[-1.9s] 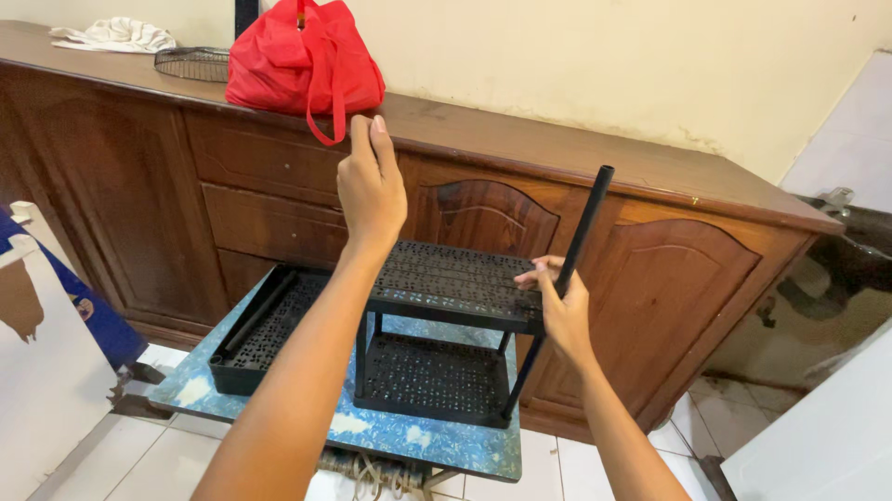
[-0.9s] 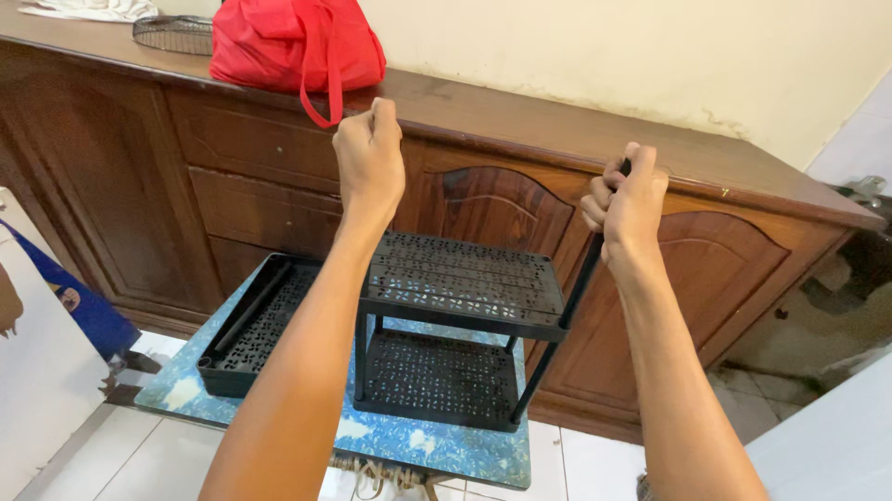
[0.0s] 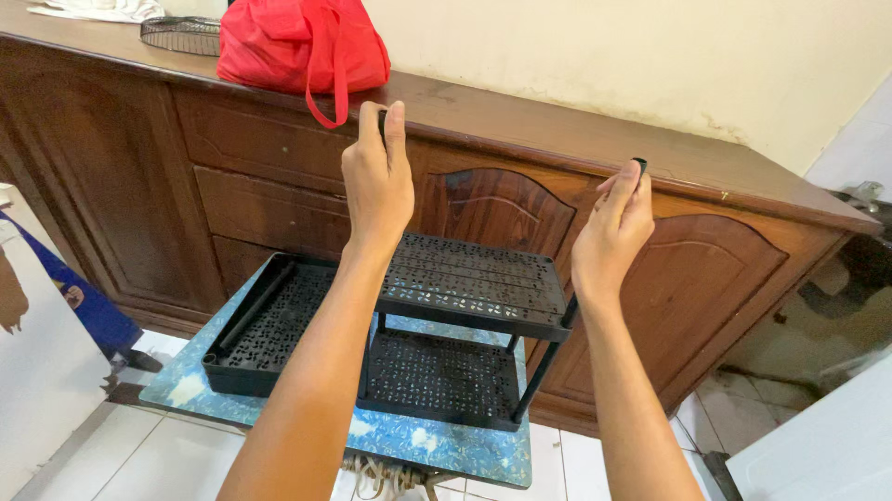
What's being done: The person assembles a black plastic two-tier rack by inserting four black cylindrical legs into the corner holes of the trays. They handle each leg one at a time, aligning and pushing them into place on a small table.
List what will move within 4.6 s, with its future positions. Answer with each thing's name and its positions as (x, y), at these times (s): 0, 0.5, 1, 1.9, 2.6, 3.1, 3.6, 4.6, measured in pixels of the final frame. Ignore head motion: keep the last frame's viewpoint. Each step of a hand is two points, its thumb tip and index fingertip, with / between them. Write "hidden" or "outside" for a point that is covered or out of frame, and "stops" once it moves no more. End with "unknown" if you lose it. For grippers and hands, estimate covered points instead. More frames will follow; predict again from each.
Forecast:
black two-tier plastic rack: (457, 323) (460, 326) (458, 324) (474, 314) (492, 315) (484, 323) (462, 323) (467, 298)
black cylindrical leg: (379, 205) (383, 212) (373, 206) (388, 187) (411, 168) (428, 157) (423, 144) hidden
black cylindrical leg: (604, 246) (601, 246) (604, 242) (603, 248) (589, 250) (543, 245) (455, 224) (448, 233)
left hand: (395, 111)/(395, 130) (394, 133)/(385, 152) (367, 123)/(373, 173) (402, 253)/(370, 212) (490, 296)/(474, 264) (512, 319)/(511, 306) (456, 292)/(449, 282) outside
right hand: (633, 169)/(604, 198) (621, 192)/(597, 219) (638, 190)/(611, 228) (631, 212)/(604, 236) (608, 218)/(584, 242) (544, 236)/(525, 217) (486, 244)/(455, 244) (454, 271)/(432, 280)

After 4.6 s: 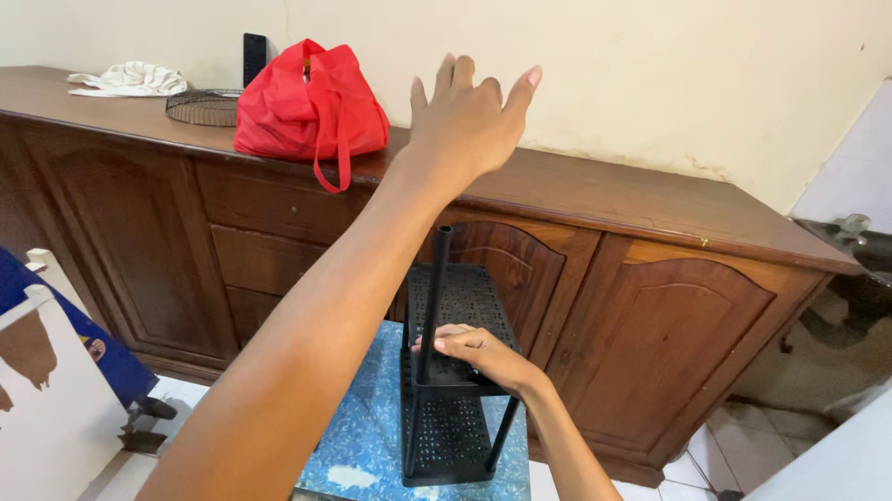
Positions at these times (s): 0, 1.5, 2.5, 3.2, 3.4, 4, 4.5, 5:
black cylindrical leg: hidden (410, 209) (396, 268) (413, 277) (414, 282) (416, 293) (414, 282) (412, 285)
black cylindrical leg: (433, 306) (462, 303) (574, 295) (591, 284) stops
left hand: (524, 85)/(488, 103) (446, 270)/(453, 279) (397, 283)/(391, 284) (419, 283)/(406, 278) (441, 210)/(433, 231) (481, 182)/(450, 198) (414, 180)/(439, 214) (392, 207)/(406, 260)
right hand: (438, 344)/(419, 351) (437, 377)/(440, 349) (541, 297)/(598, 266) (431, 327)/(429, 304) stops

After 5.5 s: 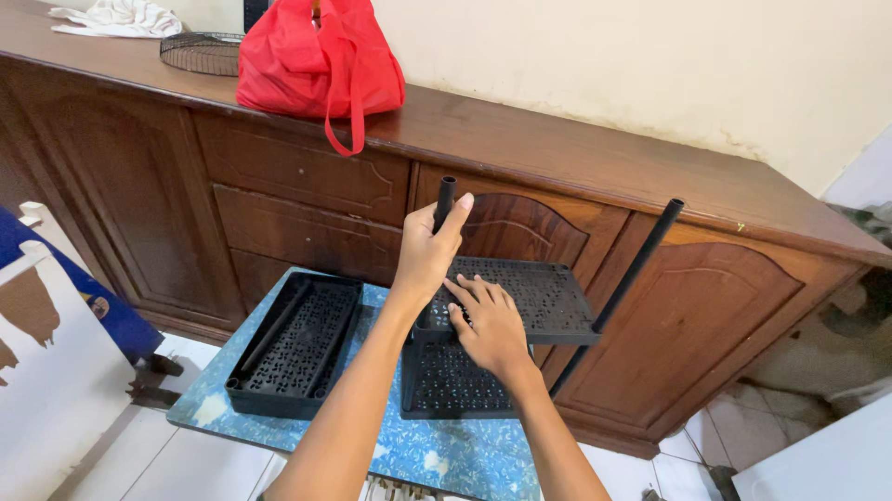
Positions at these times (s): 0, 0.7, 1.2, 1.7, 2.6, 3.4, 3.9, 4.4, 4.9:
black two-tier plastic rack: (495, 334) (473, 359) (462, 355) (469, 338) stops
black cylindrical leg: (435, 255) (462, 304) (507, 309) (550, 296) stops
black cylindrical leg: (636, 267) (610, 249) (576, 221) (546, 195) (539, 189) stops
left hand: (468, 200)/(452, 234) (447, 287)/(447, 276) (438, 317)/(430, 292) (458, 306)/(437, 292) (465, 308)/(437, 277) (470, 312)/(452, 280) (471, 318)/(453, 286) (468, 314)/(467, 284) (471, 318)/(468, 287)
right hand: (453, 309)/(448, 282) (461, 337)/(445, 334) (513, 303)/(521, 295) (571, 272)/(525, 292) (531, 285)/(541, 316) (529, 296)/(523, 320) (525, 300)/(530, 329) (595, 201)/(566, 239) (580, 195)/(579, 245)

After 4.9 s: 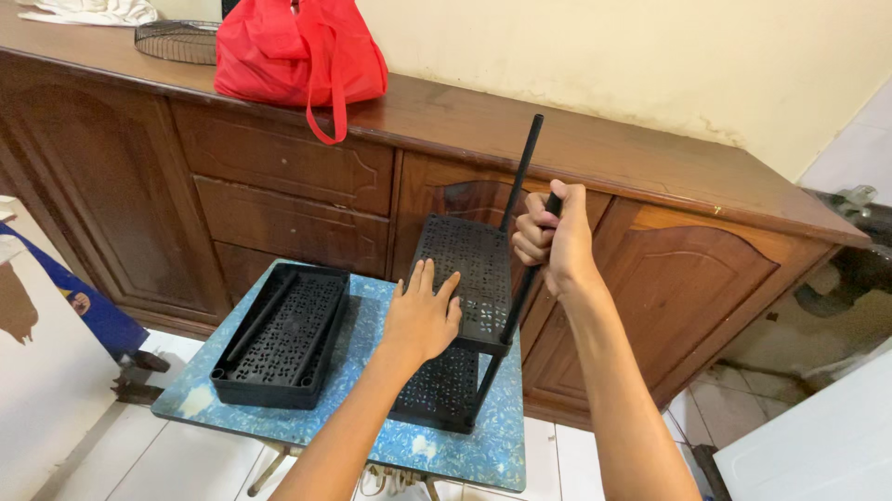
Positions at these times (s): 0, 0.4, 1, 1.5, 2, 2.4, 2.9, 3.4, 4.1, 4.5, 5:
black two-tier plastic rack: (454, 315) (454, 315) (454, 315) (454, 315) (467, 336) (472, 334) (479, 329) (474, 323) stops
black cylindrical leg: (532, 270) (535, 264) (535, 266) (537, 266) (527, 289) (483, 274) (439, 251) (420, 237) (416, 241) (415, 247) (415, 238)
black cylindrical leg: (521, 173) (521, 173) (521, 173) (521, 173) (581, 197) (596, 212) (619, 241) (614, 247) (612, 255) stops
left hand: (456, 302)/(453, 272) (457, 302)/(454, 273) (457, 302)/(453, 273) (457, 302)/(453, 274) (462, 316)/(469, 293) (428, 282)/(433, 260) (421, 278)/(430, 275) (411, 200)/(437, 205) (427, 148)/(418, 203) (429, 152)/(416, 198) (417, 146)/(424, 197)
right hand: (560, 177)/(559, 225) (513, 281)/(511, 314) (510, 270)/(508, 300) (511, 278)/(519, 308) (513, 312)/(499, 298) (499, 339)/(490, 295) (472, 336)/(477, 293) (454, 322)/(473, 289) (504, 285)/(492, 274) (489, 284)/(490, 279) (492, 280)/(493, 274)

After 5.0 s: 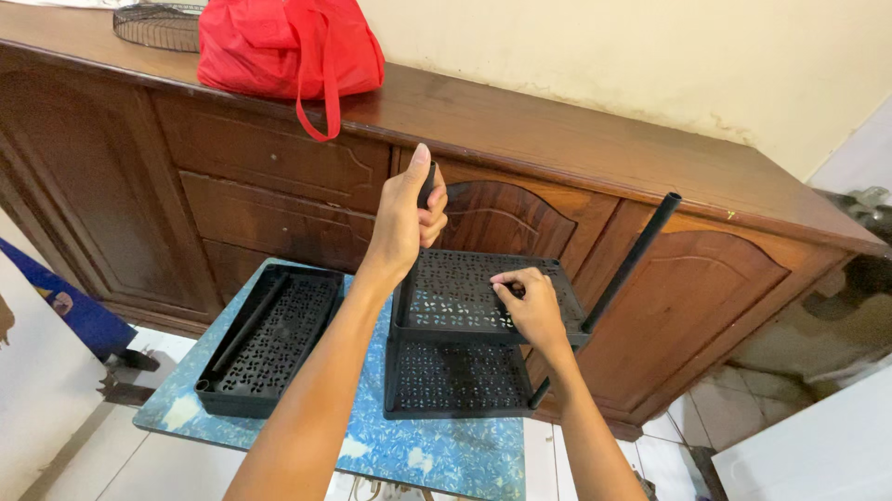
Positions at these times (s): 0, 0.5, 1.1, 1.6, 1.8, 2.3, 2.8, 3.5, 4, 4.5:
left hand: (417, 149)/(425, 204) (412, 150)/(419, 212) (418, 146)/(408, 209) (412, 142)/(424, 202) (419, 146)/(417, 214) (417, 146)/(418, 200) (508, 53)/(461, 61) (449, 76)/(457, 95) (412, 236)/(420, 261) (417, 244)/(418, 263)
right hand: (497, 288)/(498, 281) (488, 291)/(496, 287) (490, 291)/(495, 286) (490, 291)/(496, 286) (492, 289)/(496, 285) (489, 294)/(486, 278) (473, 293)/(482, 278) (493, 284)/(490, 276) (507, 281)/(492, 285) (512, 282)/(497, 283)

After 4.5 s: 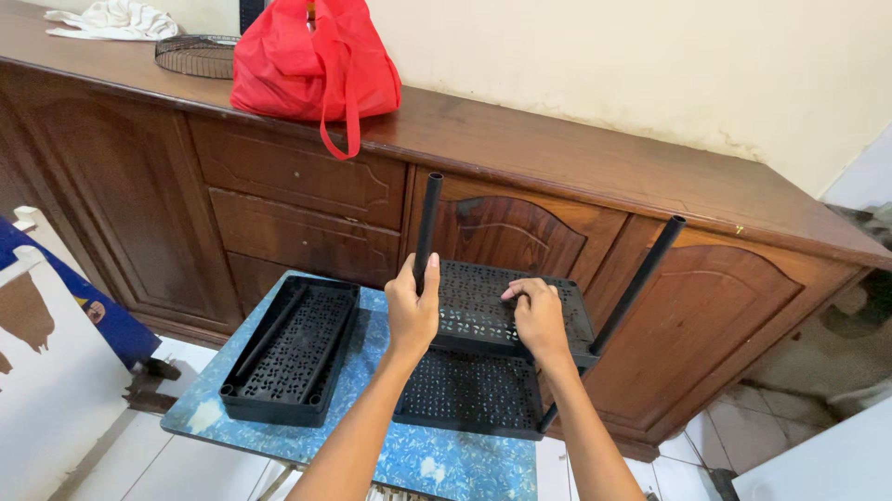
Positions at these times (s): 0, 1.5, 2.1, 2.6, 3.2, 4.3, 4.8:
black two-tier plastic rack: (488, 345) (472, 330) (472, 332) (462, 336) (471, 331) stops
black cylindrical leg: (424, 250) (401, 194) (444, 170) (465, 173) stops
black cylindrical leg: (636, 285) (565, 288) (456, 259) (424, 254) stops
black cylindrical leg: (270, 333) (270, 333) (270, 333) (270, 333) (270, 333) (302, 330) (294, 316)
left hand: (433, 256)/(434, 275) (435, 303)/(406, 272) (462, 308)/(457, 300) (425, 326)/(420, 309) (301, 357)/(303, 333) (284, 359)/(275, 350) (288, 352)/(279, 352)
right hand: (524, 295)/(509, 296) (549, 358)/(545, 350) (475, 364)/(459, 337) (464, 332)/(466, 304) (329, 371)/(315, 330) (313, 375)/(323, 340) (309, 374)/(322, 339)

